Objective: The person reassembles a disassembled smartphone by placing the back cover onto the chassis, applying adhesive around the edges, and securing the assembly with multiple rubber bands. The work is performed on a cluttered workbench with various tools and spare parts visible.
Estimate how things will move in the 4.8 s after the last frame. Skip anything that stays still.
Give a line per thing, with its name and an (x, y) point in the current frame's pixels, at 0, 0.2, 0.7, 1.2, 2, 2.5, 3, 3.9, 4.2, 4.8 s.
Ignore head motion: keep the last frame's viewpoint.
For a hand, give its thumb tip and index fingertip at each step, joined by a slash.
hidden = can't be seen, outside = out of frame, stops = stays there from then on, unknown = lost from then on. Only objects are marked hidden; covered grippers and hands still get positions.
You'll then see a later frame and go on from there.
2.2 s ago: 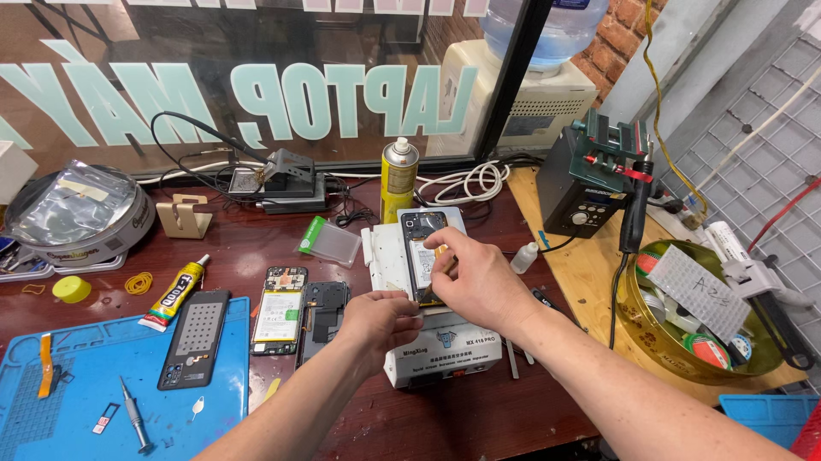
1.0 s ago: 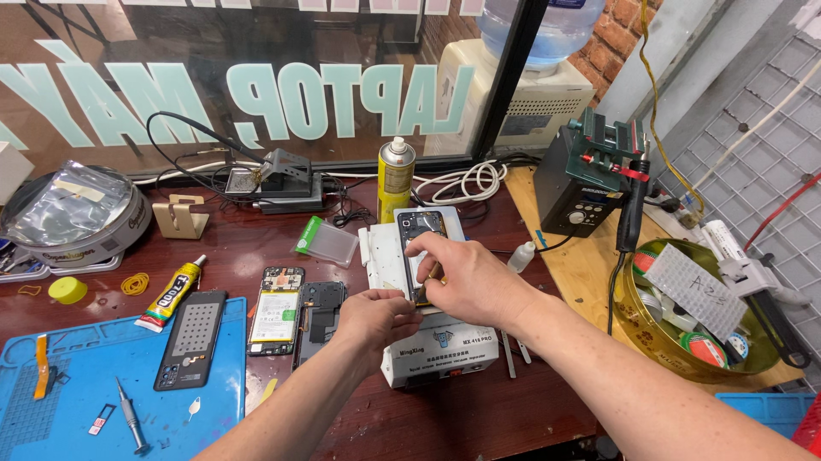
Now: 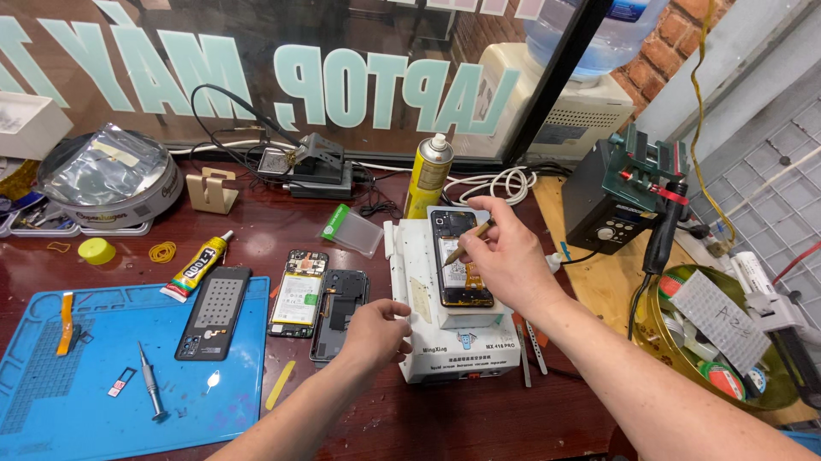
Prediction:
brass precision screwdriver: (467, 243) (469, 249) (469, 248) (457, 250) (439, 255) (456, 251) (470, 243) (474, 245) (475, 254) (501, 255)
left hand: (406, 327)/(410, 316) (409, 332)/(421, 301) (415, 343)/(422, 316) (415, 351)/(426, 322) (423, 328)/(415, 316) (427, 285)/(419, 288) (433, 280)/(426, 285) (440, 282)/(432, 288) (449, 287)/(441, 292) (466, 290)/(452, 295)
right hand: (463, 238)/(468, 204) (466, 246)/(471, 216) (467, 243)/(473, 218) (425, 264)/(410, 245) (434, 256)/(424, 226) (457, 252)/(449, 216) (476, 230)/(482, 201) (476, 237)/(482, 205) (478, 247)/(480, 211) (510, 244)/(514, 246)

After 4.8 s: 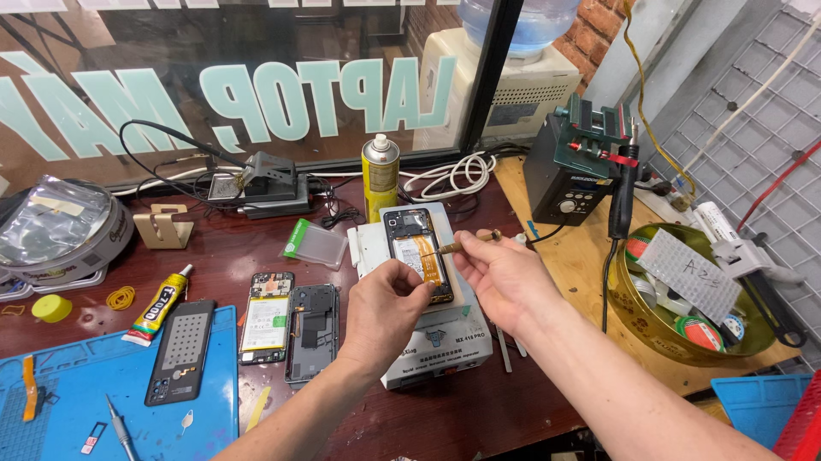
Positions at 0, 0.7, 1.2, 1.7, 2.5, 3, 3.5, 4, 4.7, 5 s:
brass precision screwdriver: (462, 245) (452, 255) (451, 253) (449, 251) (462, 256) (447, 264) (439, 263) stops
left hand: (430, 286)/(418, 293) (423, 293)/(416, 295) (420, 292)/(412, 295) (419, 288)/(410, 296) (407, 301)/(404, 290) (411, 301)/(408, 290) (411, 301)/(406, 289) (402, 298)/(388, 284) stops
right hand: (468, 233)/(474, 234) (455, 244)/(467, 209) (453, 239)/(464, 205) (453, 238)/(463, 205) (462, 245)/(470, 212) (452, 259)/(456, 223) (433, 270)/(441, 236) (441, 268)/(439, 249) stops

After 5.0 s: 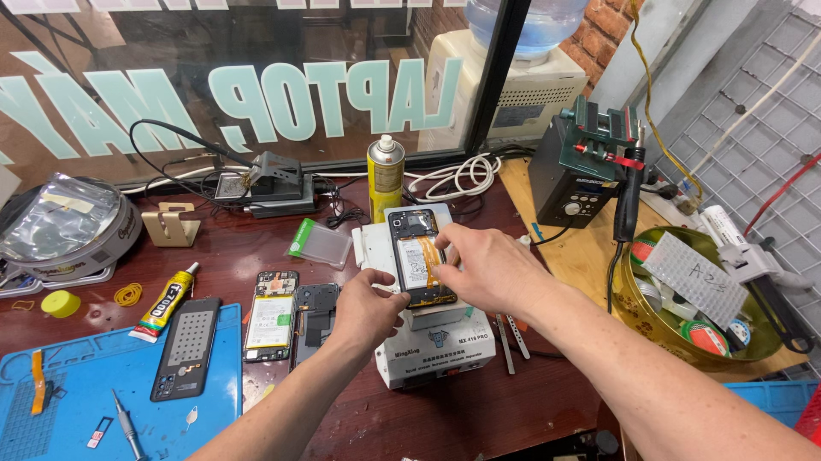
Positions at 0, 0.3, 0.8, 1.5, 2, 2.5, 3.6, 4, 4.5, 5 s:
brass precision screwdriver: (443, 259) (443, 259) (483, 284) (472, 284) (464, 284) (383, 227) (262, 266) stops
left hand: (407, 298)/(393, 283) (408, 298)/(394, 285) (403, 299)/(391, 291) (392, 300)/(381, 250) (423, 263)/(406, 227) (366, 240)/(381, 247) (313, 355)/(311, 359) (256, 372)/(260, 387) (160, 373)/(166, 374) (213, 381)/(181, 380)
right hand: (442, 270)/(443, 250) (442, 268)/(445, 251) (484, 269)/(481, 253) (452, 287)/(429, 250) (448, 260)/(429, 222) (360, 224)/(363, 221) (351, 276)/(342, 271) (318, 304)/(308, 302) (302, 298)/(295, 293) (316, 297)/(308, 293)

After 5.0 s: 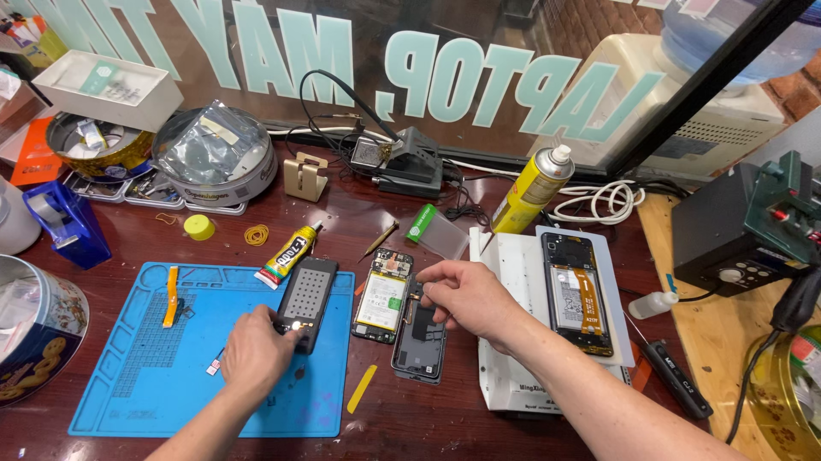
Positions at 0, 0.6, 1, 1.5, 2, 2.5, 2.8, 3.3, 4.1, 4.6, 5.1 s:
black phone back cover with dotted panel: (304, 303) (370, 263) (519, 240) (602, 249) (609, 235) (606, 239) (602, 237) (569, 228) (583, 221) (578, 225) (375, 239)
small fingerprint sensor with flex cable: (298, 325) (364, 285) (517, 268) (608, 283) (617, 268) (609, 262) (602, 258) (573, 247) (601, 244) (601, 244) (596, 235)
left hand: (301, 334)/(273, 322) (343, 283)/(347, 278) (459, 257)/(472, 245) (527, 268)/(537, 252) (542, 262)/(541, 246) (560, 243)/(562, 251) (558, 232)/(562, 247) (530, 222)/(537, 236) (544, 227)/(550, 234) (544, 235)/(549, 236) (362, 256)/(364, 254)
right hand: (429, 290)/(418, 281) (443, 273)/(438, 255) (512, 247)/(503, 231) (563, 266)/(550, 243) (570, 272)/(567, 243) (563, 269)/(565, 263) (561, 267)/(564, 265) (545, 246)/(544, 248) (566, 251)/(567, 244) (574, 243)/(572, 244) (578, 226)/(564, 234)

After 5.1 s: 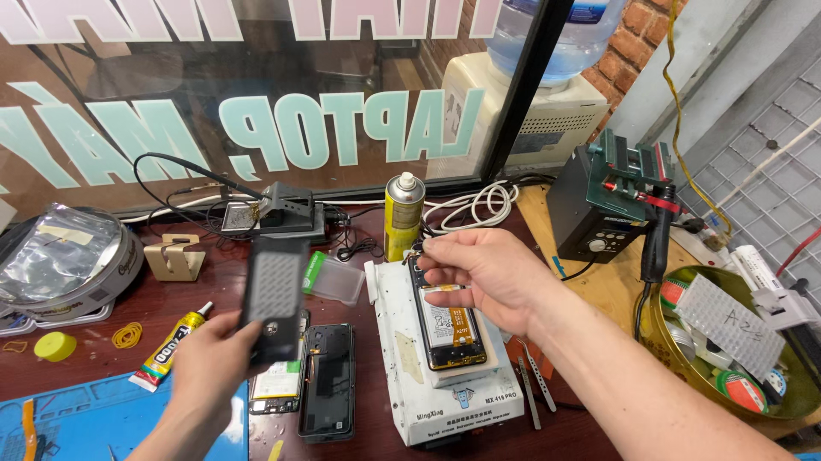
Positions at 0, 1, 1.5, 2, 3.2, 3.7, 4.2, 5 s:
black phone back cover with dotted panel: (275, 300) (195, 376) (213, 386) stops
small fingerprint sensor with flex cable: (418, 259) (404, 296) (425, 263) (432, 258) (422, 278) (442, 281) (439, 286) (432, 280)
left hand: (258, 323)/(263, 319) (393, 280)/(403, 284) (413, 267)/(411, 263) (427, 274)/(421, 255) (423, 278)/(423, 277) (429, 283)/(426, 277) (427, 280)/(429, 275) (419, 274)/(410, 274)
right hand: (433, 245)/(426, 255) (403, 283)/(404, 290) (439, 272)/(440, 267) (446, 259)/(446, 264) (503, 255)/(507, 251) (467, 286)/(456, 279) (461, 297)/(449, 287) (463, 296)/(452, 280)

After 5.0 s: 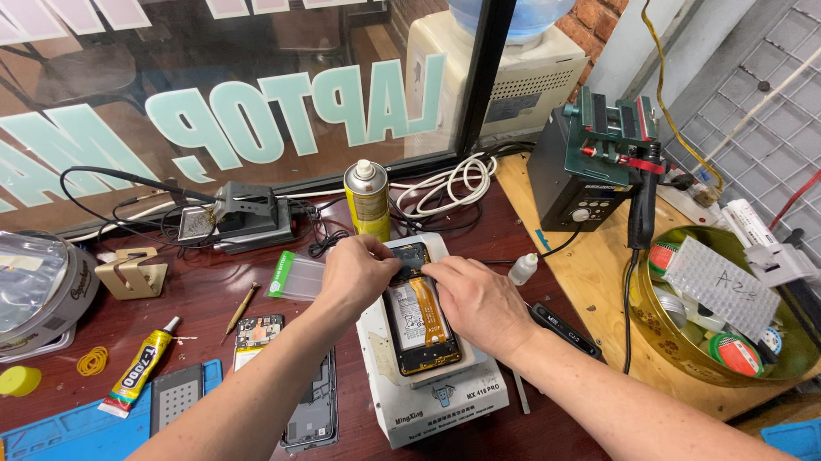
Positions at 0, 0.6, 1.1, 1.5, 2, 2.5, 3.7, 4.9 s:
open smartphone with orange flex cable: (418, 309) (418, 309) (417, 309) (418, 309) (411, 308) (420, 297) (424, 264) (413, 268)
left hand: (396, 263)/(387, 264) (384, 265)/(374, 249) (385, 286)/(368, 257) (385, 294)/(376, 274) (383, 302)/(385, 292) (389, 305)/(392, 292) (452, 237)/(403, 214) (444, 246)/(403, 210)
right hand: (440, 284)/(428, 268) (441, 279)/(428, 270) (438, 294)/(412, 268) (437, 285)/(429, 248) (383, 344)/(424, 245) (405, 305)/(422, 245) (457, 276)/(426, 238) (430, 223)/(439, 174)

